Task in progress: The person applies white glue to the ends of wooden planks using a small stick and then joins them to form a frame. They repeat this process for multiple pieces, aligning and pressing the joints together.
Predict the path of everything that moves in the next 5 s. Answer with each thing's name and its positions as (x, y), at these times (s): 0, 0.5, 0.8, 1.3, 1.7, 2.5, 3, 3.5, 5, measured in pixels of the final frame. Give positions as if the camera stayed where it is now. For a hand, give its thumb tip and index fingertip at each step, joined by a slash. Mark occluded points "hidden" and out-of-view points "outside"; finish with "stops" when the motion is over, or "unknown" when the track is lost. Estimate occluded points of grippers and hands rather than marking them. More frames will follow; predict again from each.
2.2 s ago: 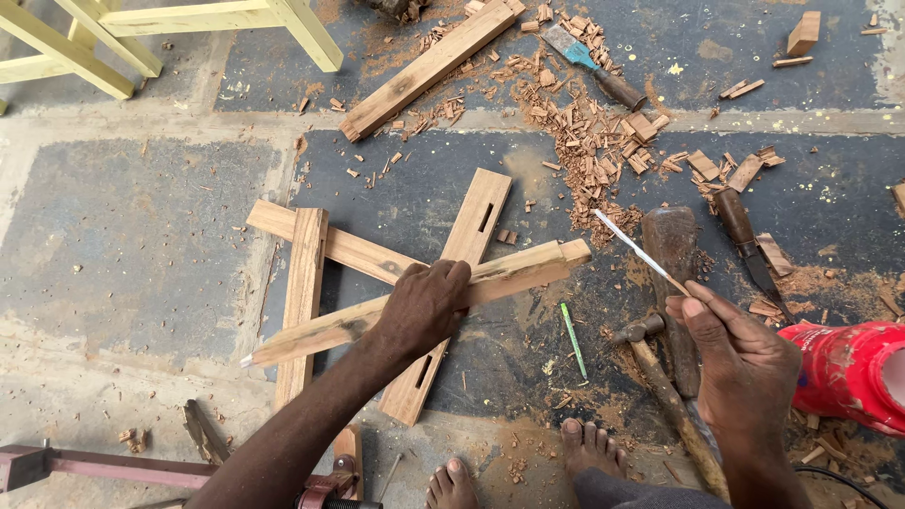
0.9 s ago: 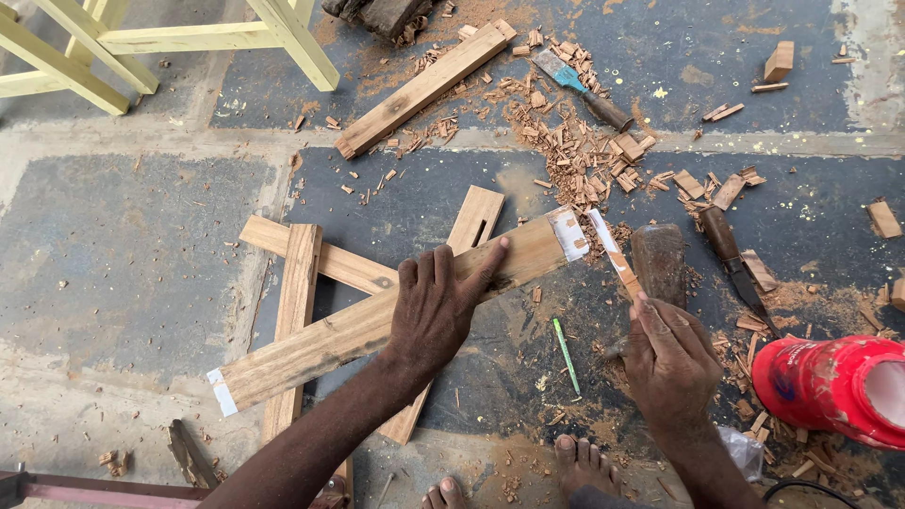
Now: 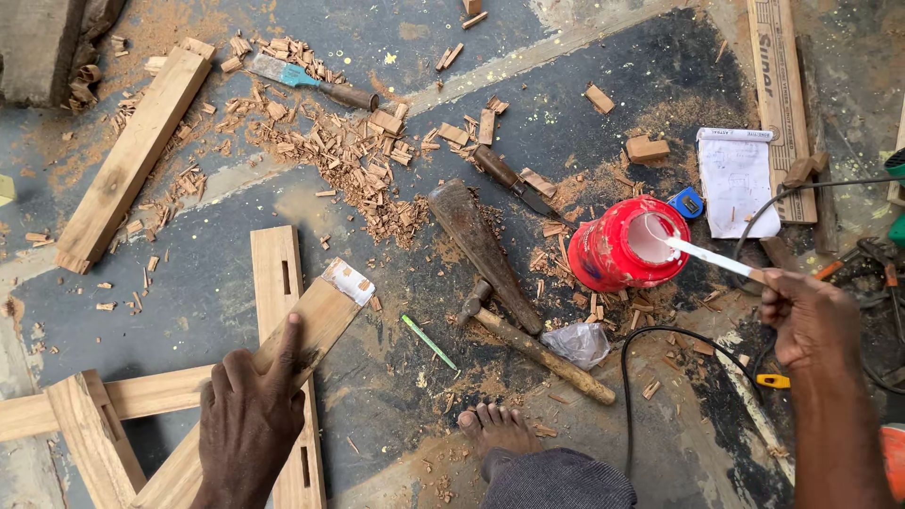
wooden plank with tenon ends and dark stain: (233, 410) (212, 450) (206, 446) (206, 443) (208, 439) (277, 415) (230, 438) (189, 434) outside
small flat glue stick: (718, 260) (431, 259) (395, 278) (376, 247) (386, 267) (404, 287) (451, 231) (397, 264) hidden
left hand: (293, 389)/(294, 317) (288, 374)/(288, 302) (285, 364)/(283, 297) (282, 362)/(282, 294) (287, 358)/(281, 292) (317, 416)/(319, 317) (321, 379)/(303, 306) (293, 353)/(311, 306) outside
right hand: (777, 276)/(774, 274) (493, 294)/(486, 276) (443, 312)/(439, 299) (412, 296)/(406, 280) (434, 300)/(430, 285) (454, 323)/(450, 310) (488, 281)/(487, 263) (438, 303)/(434, 281) (558, 292)/(543, 285)

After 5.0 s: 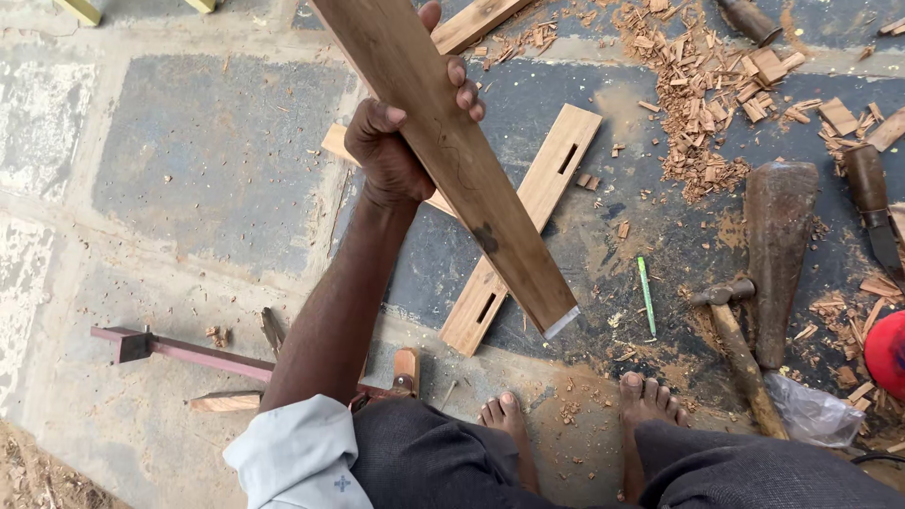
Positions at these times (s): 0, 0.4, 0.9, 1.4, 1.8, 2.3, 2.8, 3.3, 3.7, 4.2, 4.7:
wooden plank with tenon ends and dark stain: (431, 120) (446, 170) (457, 143) (519, 138) (515, 143) (526, 149) (518, 154) (508, 156) (507, 148) (548, 36) (555, 39)
left hand: (398, 119)/(434, 9) (369, 114)/(411, 66) (413, 123)/(450, 16) (476, 159)/(553, 18) (484, 126)/(533, 44) (457, 64)/(530, 59) (474, 79)/(517, 80) (453, 88)/(515, 57) (449, 82)/(517, 56) (576, 22)/outside (584, 46)/(566, 27)
right hand: (881, 353)/(859, 335) (601, 266)/(584, 248) (568, 260)/(559, 236) (583, 259)/(572, 236) (587, 266)/(578, 244) (597, 259)/(579, 236) (564, 240)/(574, 185) (607, 221)/(581, 208) (586, 228)/(577, 219) (556, 144)/(577, 103) (549, 137)/(567, 92)

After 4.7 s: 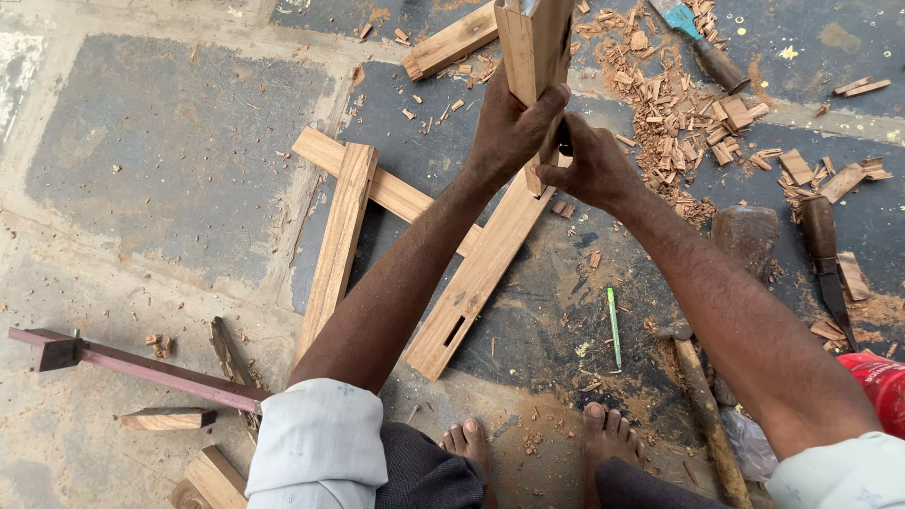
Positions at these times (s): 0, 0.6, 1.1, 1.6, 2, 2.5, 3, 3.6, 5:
wooden plank with tenon ends and dark stain: (537, 78) (538, 83) (557, 84) (553, 81) (529, 87) (535, 118) stops
wooden plank with tenon ends: (455, 41) (455, 41) (455, 41) (455, 41) (455, 41) (455, 41) hidden hidden outside
thick wooden beam with mortise slots: (334, 252) (334, 252) (334, 252) (334, 252) (334, 252) (334, 252) (334, 252) (316, 224) (312, 214)
left hand: (565, 86)/(548, 65) (568, 92)/(554, 68) (578, 103)/(560, 37) (570, 109)/(551, 37) (542, 167)/(525, 115) (467, 239)/(464, 203) (312, 295)/(266, 279) (321, 288)/(287, 256) (443, 90)/(413, 54)
right hand: (525, 171)/(546, 128) (528, 173)/(548, 130) (529, 168)/(547, 111) (539, 174)/(555, 126) (716, 364)/(721, 350) outside (585, 403)/(605, 381) (582, 417)/(598, 395) (552, 367)/(564, 354)

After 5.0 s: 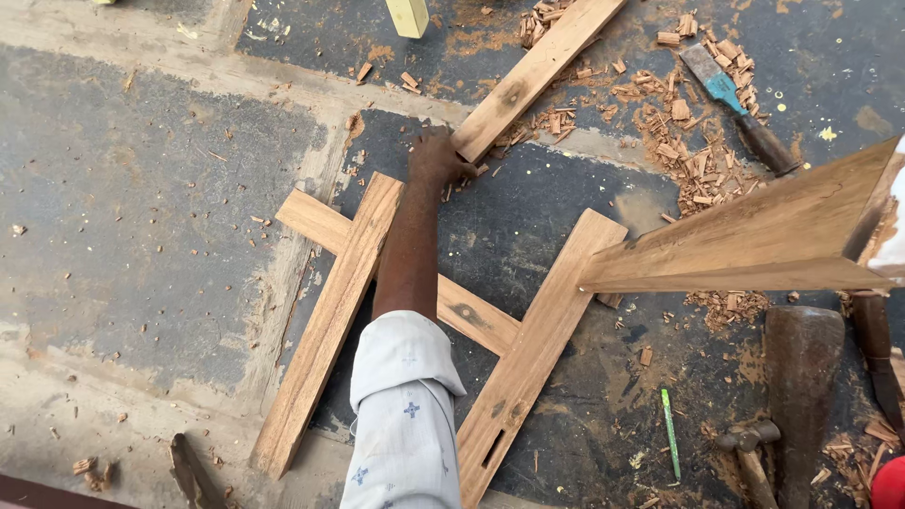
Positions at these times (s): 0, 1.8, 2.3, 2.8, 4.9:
wooden plank with tenon ends: (537, 71) (487, 341) stops
thick wooden beam with mortise slots: (327, 322) (293, 328) (325, 324) (340, 297) (412, 299)
left hand: (490, 176)/(449, 126) (258, 494)/(274, 446) (273, 477)/(280, 446) (296, 419)/(264, 386) (498, 369)/(482, 335)

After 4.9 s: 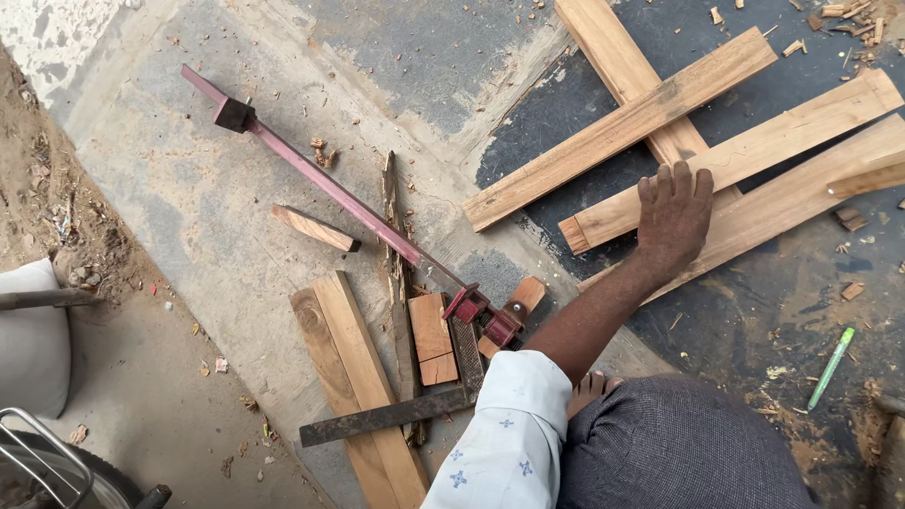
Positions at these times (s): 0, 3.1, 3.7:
wooden plank with tenon ends: (733, 160) outside outside
left hand: (691, 211)/(700, 171) outside outside

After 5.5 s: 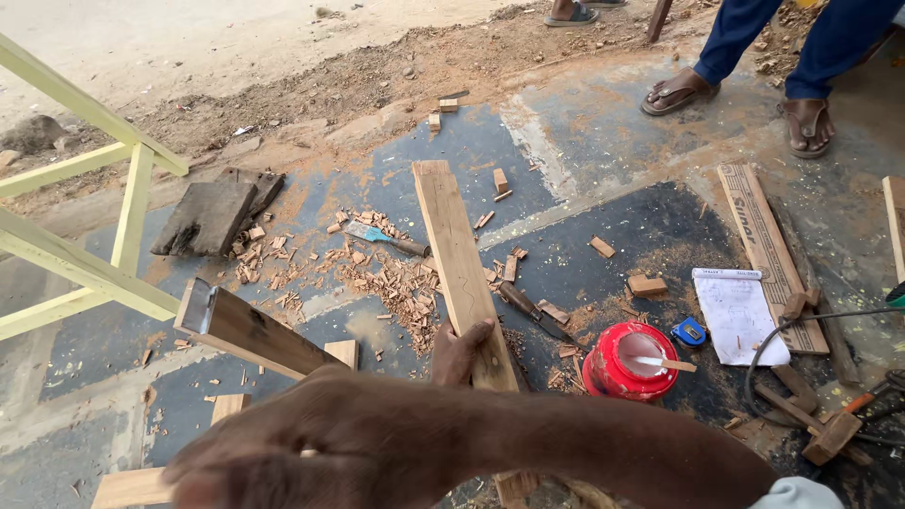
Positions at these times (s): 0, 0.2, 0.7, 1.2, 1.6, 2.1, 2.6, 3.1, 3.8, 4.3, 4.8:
small flat glue stick: (666, 363) (666, 363) (666, 363) (666, 363) (666, 363) (666, 363) (666, 363) (666, 363) (636, 353) (641, 333) (686, 363)
wooden plank with tenon ends: (471, 311) (470, 330) (474, 316) (470, 279) (466, 287) (459, 293) (454, 295) (450, 314) (443, 314) (420, 298) (412, 295)
left hand: (487, 321)/(479, 317) (483, 319)/(479, 315) (496, 322)/(493, 324) (503, 295)/(498, 292) (477, 292)/(470, 290) (476, 292)/(467, 286) (461, 295)/(453, 289) (454, 295)/(448, 291) (448, 296)/(437, 292) (440, 304)/(430, 298) (434, 305)/(423, 297)
right hand: outside/(184, 459) (563, 286)/(565, 269) (356, 365)/(292, 377) outside (244, 355)/(227, 385) (298, 387)/(289, 421) (379, 340)/(374, 348) (630, 331)/(667, 314) (655, 352)/(661, 348) (668, 349)/(672, 342) (753, 394)/(752, 395)

